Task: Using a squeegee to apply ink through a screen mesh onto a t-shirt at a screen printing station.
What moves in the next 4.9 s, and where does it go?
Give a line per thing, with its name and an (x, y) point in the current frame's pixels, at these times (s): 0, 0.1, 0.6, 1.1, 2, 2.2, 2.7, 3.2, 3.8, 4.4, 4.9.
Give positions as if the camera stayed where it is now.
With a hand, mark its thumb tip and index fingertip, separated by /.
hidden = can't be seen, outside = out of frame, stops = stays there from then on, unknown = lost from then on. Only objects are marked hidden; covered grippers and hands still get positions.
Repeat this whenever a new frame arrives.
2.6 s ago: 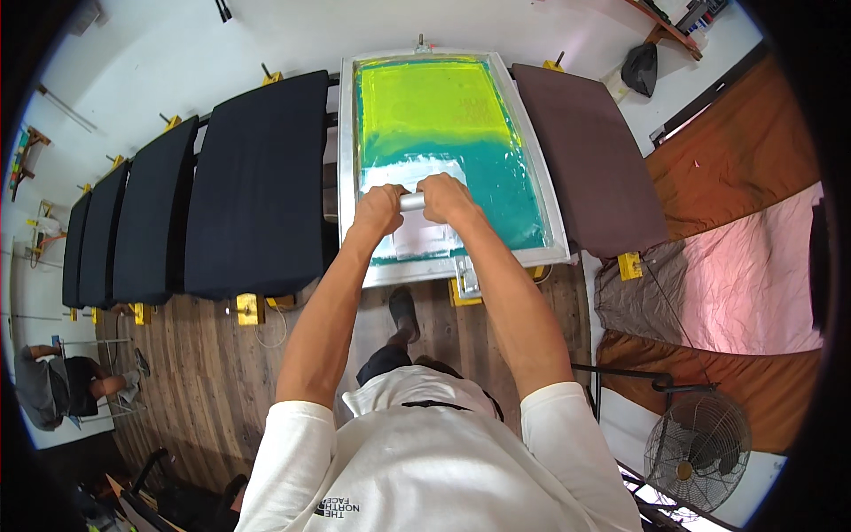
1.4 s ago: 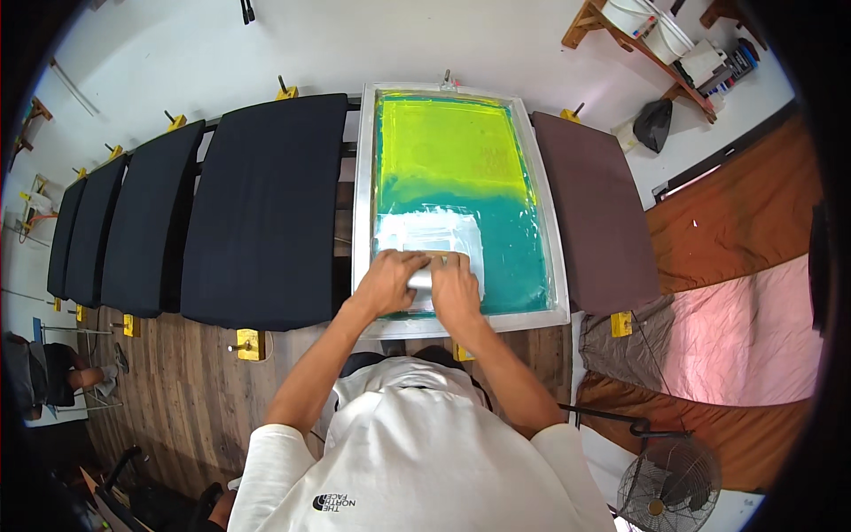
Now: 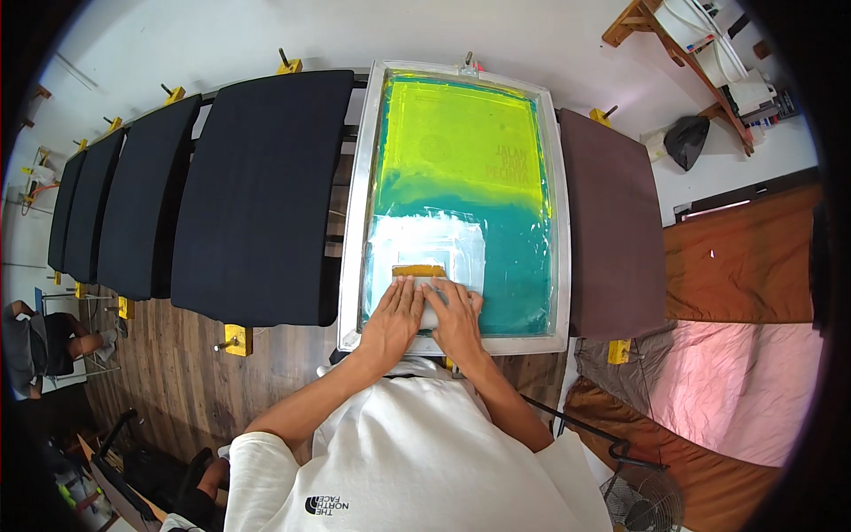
squeegee with silver handle and yellow blade: (419, 287) (421, 290) (420, 264) (415, 304) (420, 286) (412, 286) (413, 281) (440, 272) (436, 322) (425, 288) (448, 261)
left hand: (405, 315)/(415, 284) (406, 314)/(418, 283) (395, 261)/(414, 251) (391, 323)/(399, 295) (381, 305)/(409, 277) (375, 313)/(400, 279) (393, 307)/(401, 273) (417, 280)/(432, 255) (402, 334)/(415, 322) (419, 317)/(426, 285) (449, 282)/(451, 261)
right hand: (439, 322)/(424, 286) (446, 322)/(429, 287) (437, 274)/(429, 252) (441, 306)/(417, 289) (420, 304)/(418, 281) (420, 301)/(412, 283) (433, 291)/(413, 279) (462, 283)/(441, 261) (455, 340)/(442, 319) (447, 324)/(433, 292) (445, 285)/(449, 262)

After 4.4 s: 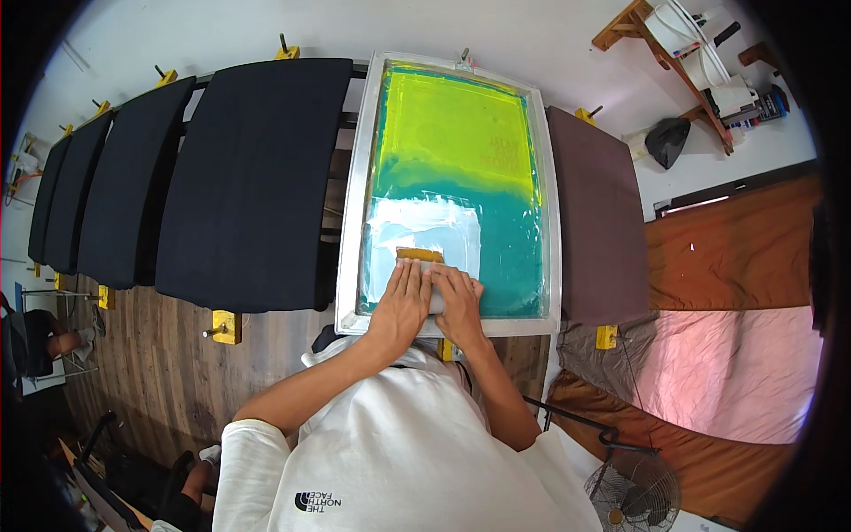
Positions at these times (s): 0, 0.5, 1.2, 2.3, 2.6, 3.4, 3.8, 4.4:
squeegee with silver handle and yellow blade: (422, 273) (445, 245) (448, 265) (431, 246) (423, 290) (429, 318) (430, 247) (427, 237)
left hand: (416, 301)/(423, 269) (447, 265)/(449, 244) (436, 279)/(453, 251) (404, 257)/(409, 246) (403, 312)/(415, 287) (403, 331)/(416, 308) (407, 252)/(417, 237) (402, 247)/(418, 231)
right hand: (442, 309)/(429, 276) (441, 270)/(446, 246) (458, 281)/(457, 257) (457, 258)/(437, 249) (445, 315)/(428, 291) (448, 323)/(430, 298) (448, 253)/(432, 233) (448, 246)/(432, 231)

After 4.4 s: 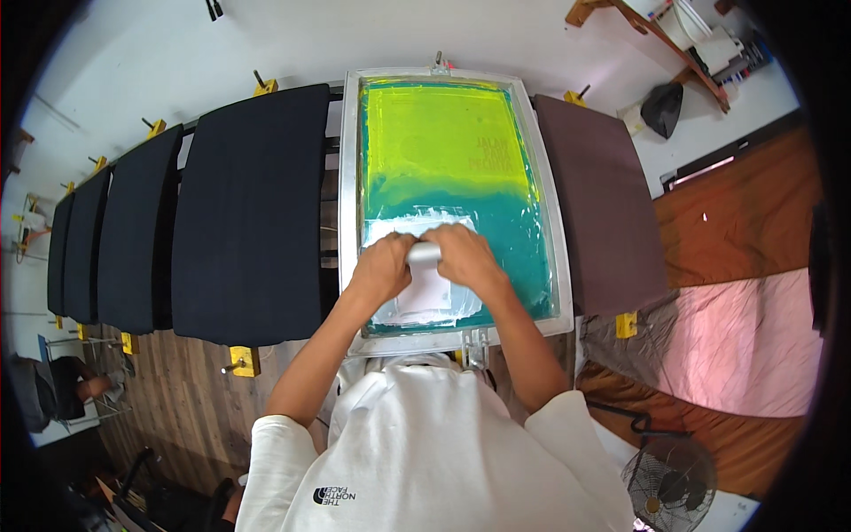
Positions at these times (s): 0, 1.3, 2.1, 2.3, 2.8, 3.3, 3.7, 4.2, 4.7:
squeegee with silver handle and yellow blade: (424, 251) (427, 311) (424, 262) (422, 294) (421, 255) (432, 325) (423, 270) (429, 305) (427, 316)
left hand: (400, 265)/(414, 247) (403, 327)/(421, 299) (401, 270)/(419, 250) (397, 314)/(418, 282) (397, 270)/(417, 246) (404, 342)/(424, 310) (398, 287)/(416, 258) (402, 317)/(420, 290) (402, 342)/(420, 305)
right hand: (446, 258)/(428, 245) (451, 311)/(435, 297) (449, 271)/(428, 252) (446, 308)/(430, 285) (447, 262)/(428, 246) (456, 331)/(437, 311) (450, 277)/(430, 256) (451, 309)/(434, 289) (451, 328)/(433, 309)

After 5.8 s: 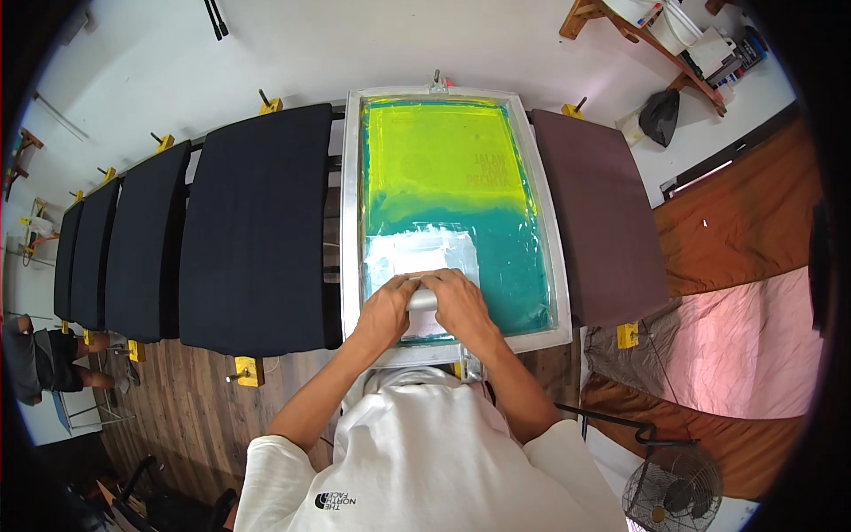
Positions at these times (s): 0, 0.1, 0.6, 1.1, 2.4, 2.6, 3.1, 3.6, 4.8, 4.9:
squeegee with silver handle and yellow blade: (422, 294) (420, 286) (418, 287) (424, 299) (422, 302) (422, 294) (423, 315) (425, 308) (426, 326) (424, 322)
left hand: (396, 311)/(416, 282) (394, 303)/(413, 273) (390, 305)/(411, 276) (398, 316)/(419, 286) (394, 319)/(417, 288) (394, 320)/(417, 284) (397, 335)/(418, 304) (398, 335)/(418, 299) (400, 349)/(420, 314) (398, 347)/(418, 312)
right hand: (439, 298)/(426, 283) (438, 290)/(425, 273) (437, 293)/(426, 278) (445, 302)/(428, 286) (444, 308)/(431, 291) (445, 306)/(431, 285) (449, 328)/(429, 303) (446, 319)/(431, 298) (453, 338)/(433, 312) (445, 334)/(430, 312)

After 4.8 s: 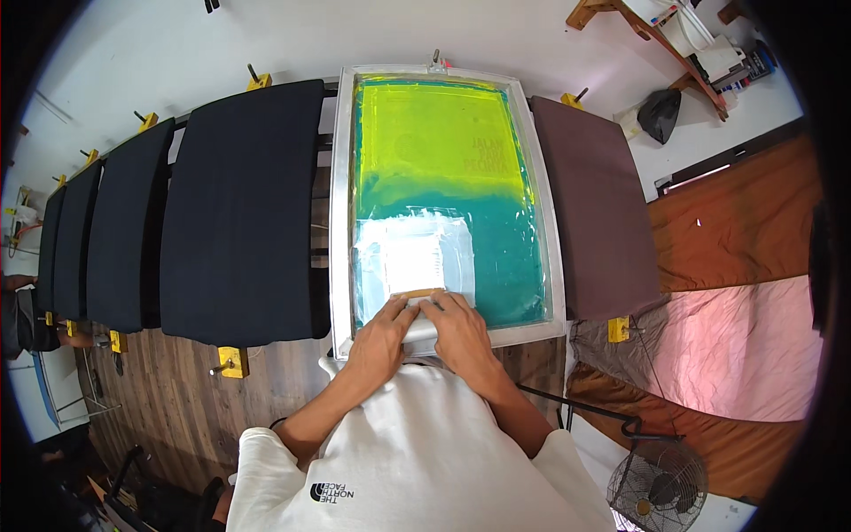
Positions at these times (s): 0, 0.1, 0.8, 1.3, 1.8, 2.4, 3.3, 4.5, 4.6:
squeegee with silver handle and yellow blade: (419, 315) (417, 311) (418, 323) (419, 320) (421, 333) (420, 316) (417, 331) stops
left hand: (391, 339)/(413, 303) (389, 337)/(411, 301) (388, 348)/(412, 311) (388, 348)/(413, 311) (389, 358)/(415, 322) (392, 332)/(415, 302) (388, 355)/(413, 316) (390, 349)/(410, 319) (389, 342)/(408, 318)
right hand: (446, 329)/(426, 301) (438, 324)/(423, 301) (440, 334)/(425, 312) (445, 343)/(427, 312) (448, 350)/(429, 320) (448, 323)/(427, 301) (439, 340)/(427, 324) (437, 338)/(425, 322) (439, 329)/(427, 314)

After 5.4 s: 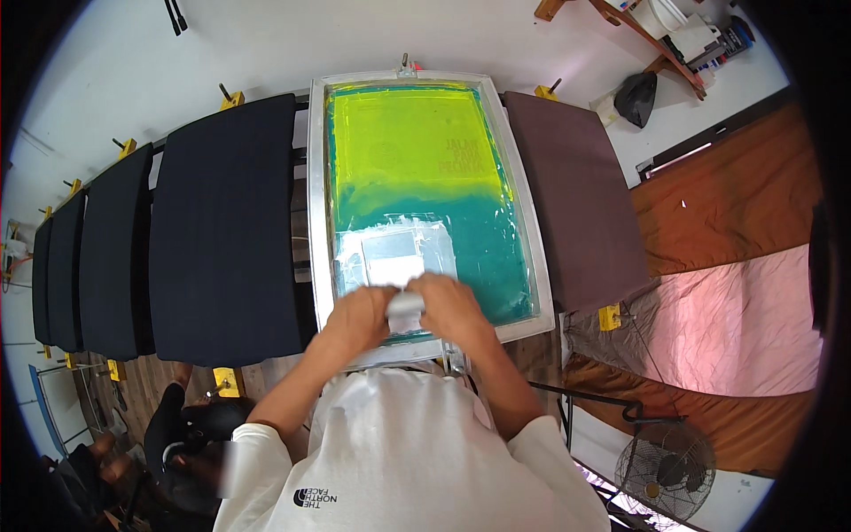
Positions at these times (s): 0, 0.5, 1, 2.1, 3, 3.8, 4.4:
squeegee with silver handle and yellow blade: (404, 303) (408, 322) (395, 247) (403, 308) (413, 339) (412, 339) (406, 336)
left hand: (380, 316)/(395, 296) (378, 344)/(395, 309) (373, 258)/(385, 242) (382, 319)/(394, 297) (386, 348)/(401, 324) (388, 351)/(407, 326) (379, 360)/(400, 329)
right hand: (429, 311)/(413, 294) (429, 331)/(415, 316) (421, 251)/(407, 239) (425, 314)/(413, 295) (435, 344)/(419, 321) (436, 346)/(420, 323) (429, 348)/(415, 327)

